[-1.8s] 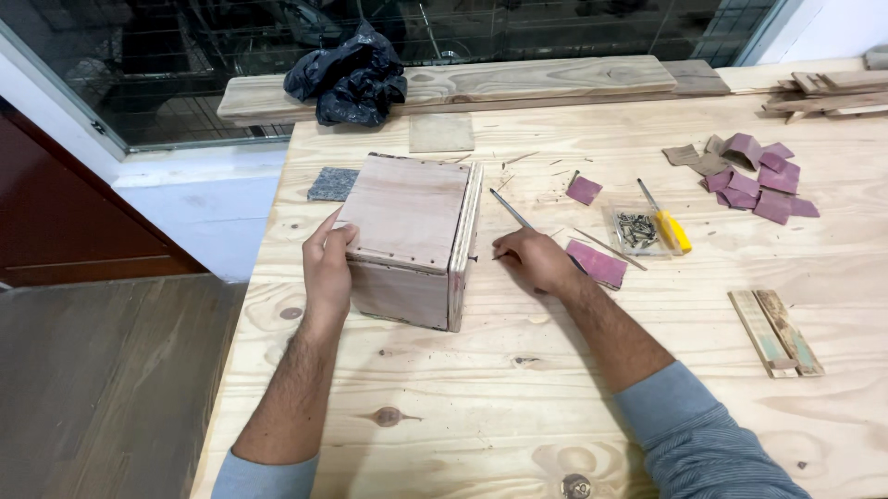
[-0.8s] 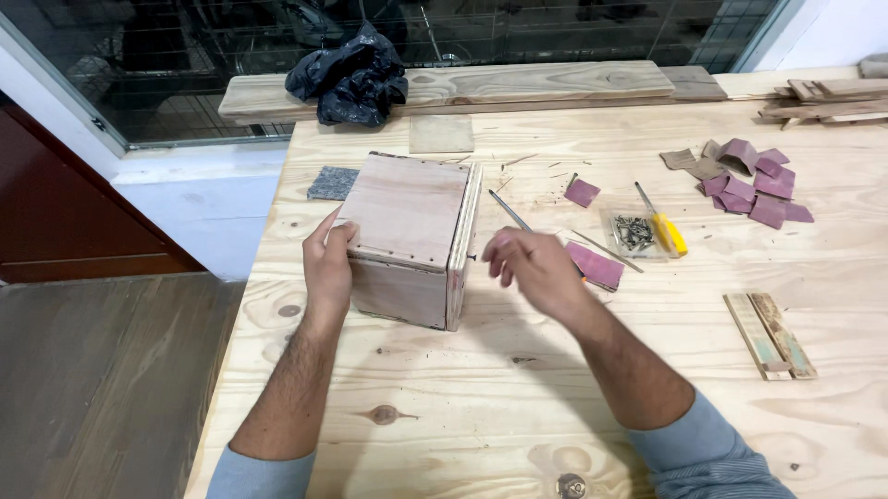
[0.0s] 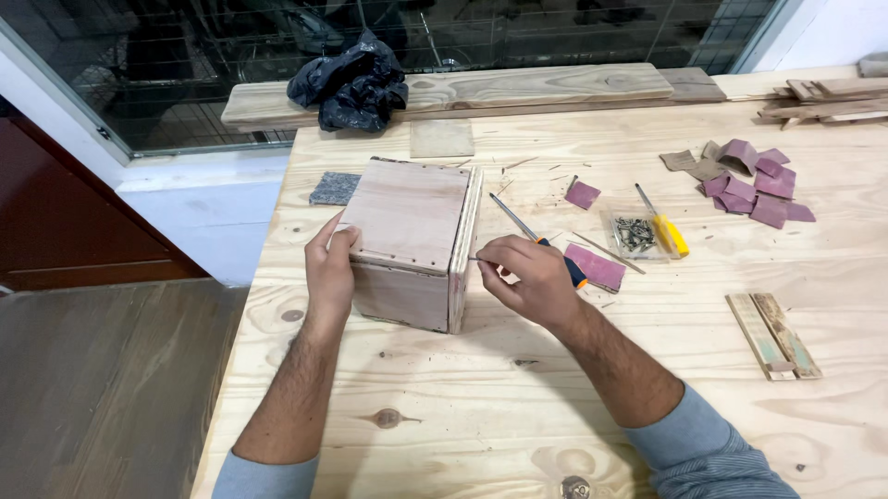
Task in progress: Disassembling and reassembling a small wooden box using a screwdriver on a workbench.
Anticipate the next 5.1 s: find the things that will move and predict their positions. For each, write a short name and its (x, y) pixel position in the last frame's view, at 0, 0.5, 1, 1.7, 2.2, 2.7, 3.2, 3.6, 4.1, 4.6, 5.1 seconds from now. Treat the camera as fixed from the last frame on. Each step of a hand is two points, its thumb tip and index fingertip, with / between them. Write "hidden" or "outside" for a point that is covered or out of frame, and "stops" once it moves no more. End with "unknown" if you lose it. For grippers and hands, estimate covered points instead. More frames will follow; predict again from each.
small plywood box: (411, 284) (411, 284) (411, 284) (411, 284) (411, 284) (432, 253) (432, 253) (430, 253) (426, 251) (426, 252) (443, 249)
square plywood panel: (404, 215) (403, 214) (328, 164) (439, 196) (517, 162) (545, 204) (539, 205) (546, 207) stops
blue and orange screwdriver: (537, 240) (537, 240) (540, 246) (503, 261) (503, 261) (503, 261) (503, 261) (503, 261) (489, 257) (530, 205) (551, 222)
small dark screw: (473, 258) (626, 203) hidden hidden hidden hidden hidden hidden hidden hidden hidden
left hand: (354, 230)/(353, 208) (361, 226)/(362, 223) (284, 211)/(302, 218) (406, 262)/(410, 263) (438, 276)/(429, 244) (427, 279)/(420, 251) (436, 292)/(426, 253) (430, 288)/(431, 263) (439, 282)/(437, 261) (395, 289)/(384, 246) (410, 321)/(408, 307)
right hand: (480, 261)/(476, 260) (632, 209)/(635, 211) (540, 269)/(552, 251) (497, 263)/(494, 240) (556, 214)/(551, 191) (570, 220)/(573, 218) (552, 234)/(572, 215) (529, 241)/(543, 235) (483, 297)/(504, 274) (532, 243)/(520, 229) (523, 247)/(520, 237)

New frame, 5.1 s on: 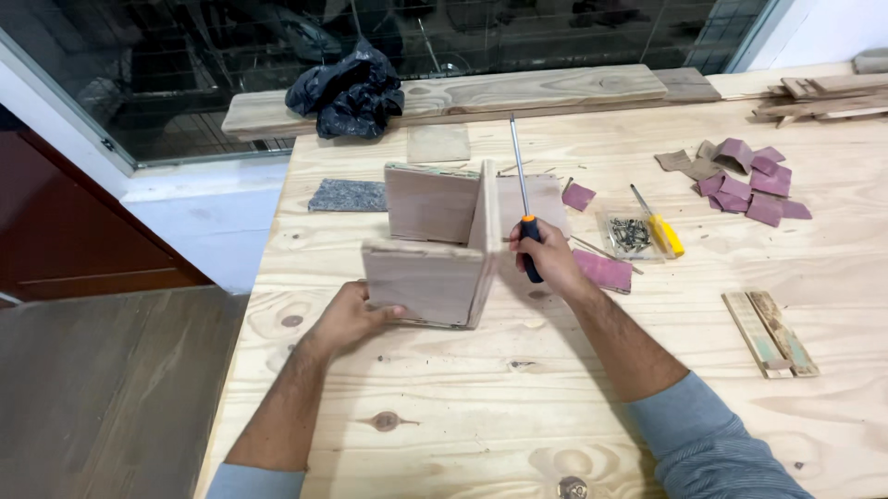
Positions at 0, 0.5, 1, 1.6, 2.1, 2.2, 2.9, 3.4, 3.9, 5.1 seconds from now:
small plywood box: (431, 248) (462, 268) (444, 251) (406, 236) (398, 235) stops
blue and orange screwdriver: (527, 218) (547, 204) (526, 262) (533, 188) (587, 198) (584, 196) (575, 192) (574, 194) (572, 193) (566, 195)
left hand: (405, 320)/(404, 307) (417, 249)/(421, 249) (403, 228)/(407, 205) (370, 192)/(375, 187) (367, 228)/(342, 187) stops
right hand: (516, 245)/(513, 236) (540, 210)/(529, 215) (510, 230)/(497, 252) (548, 227)/(549, 188) (651, 194)/(646, 185) (645, 192)/(639, 186) (630, 192)/(628, 181) (628, 193)/(626, 182) (623, 189)/(631, 173) (621, 191)/(630, 173)

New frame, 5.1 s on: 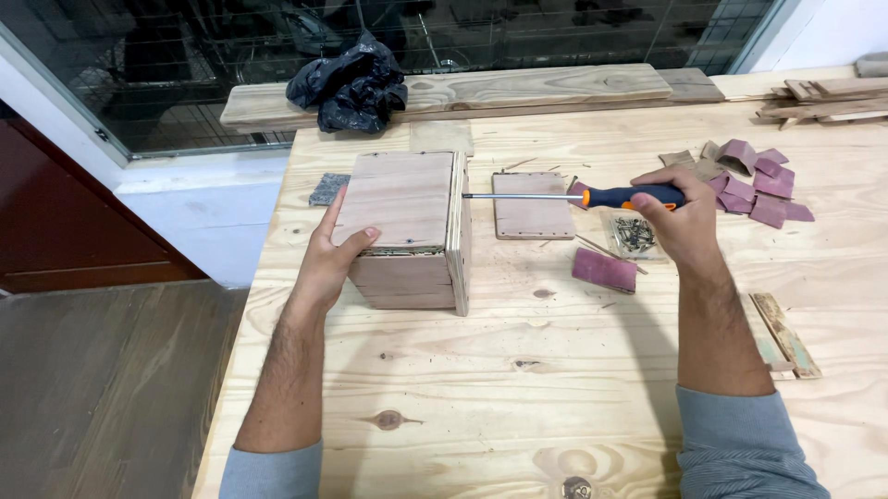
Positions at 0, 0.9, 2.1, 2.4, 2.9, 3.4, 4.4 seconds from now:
blue and orange screwdriver: (586, 198) (577, 218) (576, 218) (574, 218) (576, 222) (577, 217) (583, 214)
right hand: (629, 194)/(638, 177) (622, 216)/(605, 236) (612, 242)/(604, 223) (610, 243)/(601, 214) (612, 244)/(595, 230) (618, 229)/(608, 202) (618, 234)/(606, 206)

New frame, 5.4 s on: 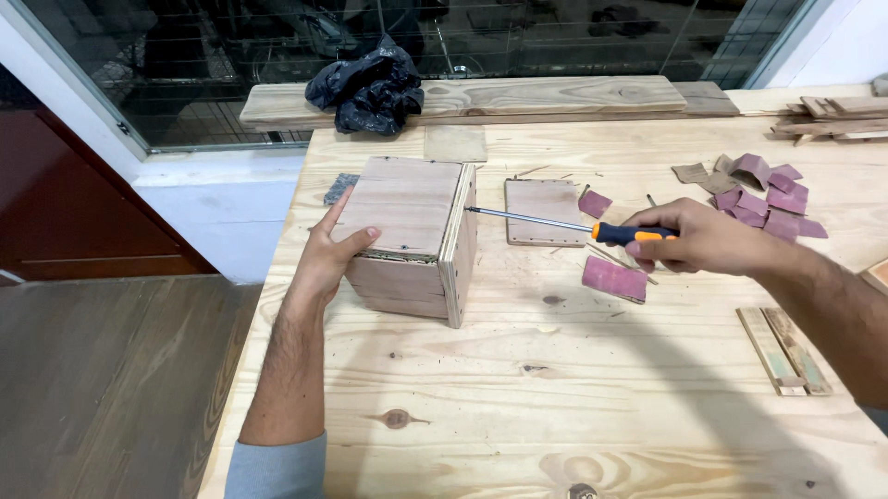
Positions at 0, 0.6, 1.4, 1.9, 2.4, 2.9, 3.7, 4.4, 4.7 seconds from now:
right hand: (629, 252)/(617, 254) (635, 236)/(625, 207) (633, 246)/(650, 226) (677, 197)/(658, 202) (686, 212)/(649, 223) (685, 204)/(662, 223) (698, 206)/(664, 214) (666, 240)/(685, 209) (678, 226)/(680, 212)

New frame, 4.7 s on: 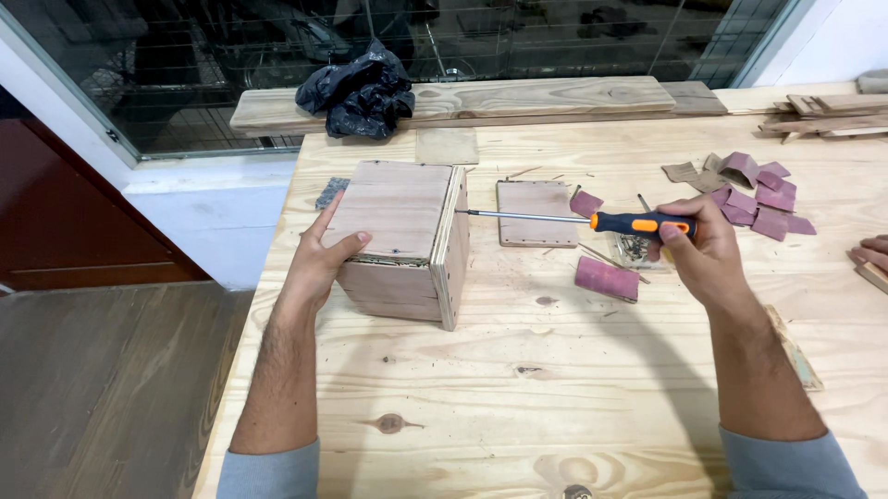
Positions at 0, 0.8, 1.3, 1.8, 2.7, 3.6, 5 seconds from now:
blue and orange screwdriver: (594, 222) (594, 224) (598, 224) (602, 212) (610, 215) (588, 239) (590, 234)
right hand: (666, 226)/(667, 212) (670, 209)/(645, 225) (668, 212)/(651, 219) (667, 220)/(670, 205) (670, 209)/(667, 206) (653, 228)/(655, 224) (655, 246)/(670, 200)

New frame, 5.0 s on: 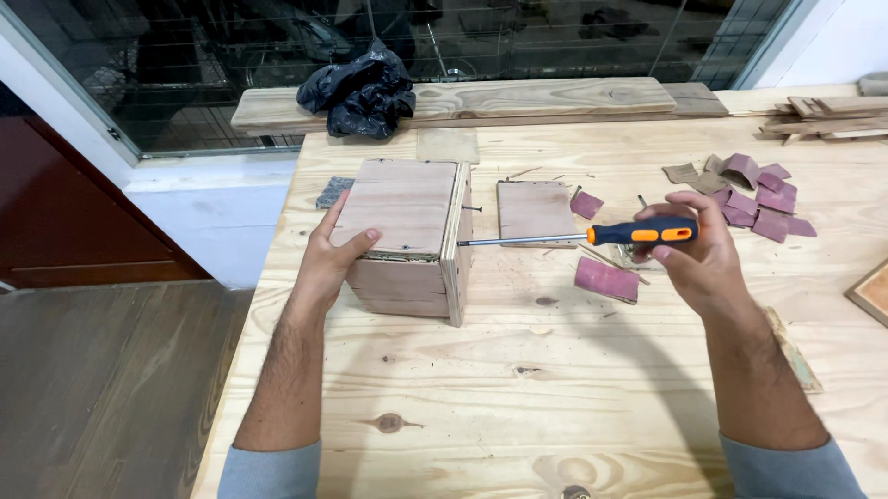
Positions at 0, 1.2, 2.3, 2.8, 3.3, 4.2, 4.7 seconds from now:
blue and orange screwdriver: (591, 236) (590, 242) (598, 242) (595, 240) (602, 237) (679, 227) (720, 232)
small dark screw: (459, 243) (462, 245) (463, 246) (465, 247) (468, 246) (558, 240) (655, 240)
right hand: (656, 248)/(672, 202) (668, 216)/(647, 230) (667, 255)/(678, 212) (681, 218)/(665, 204) (667, 236)/(666, 220) (743, 213)/(754, 208) (766, 218)/(780, 210)

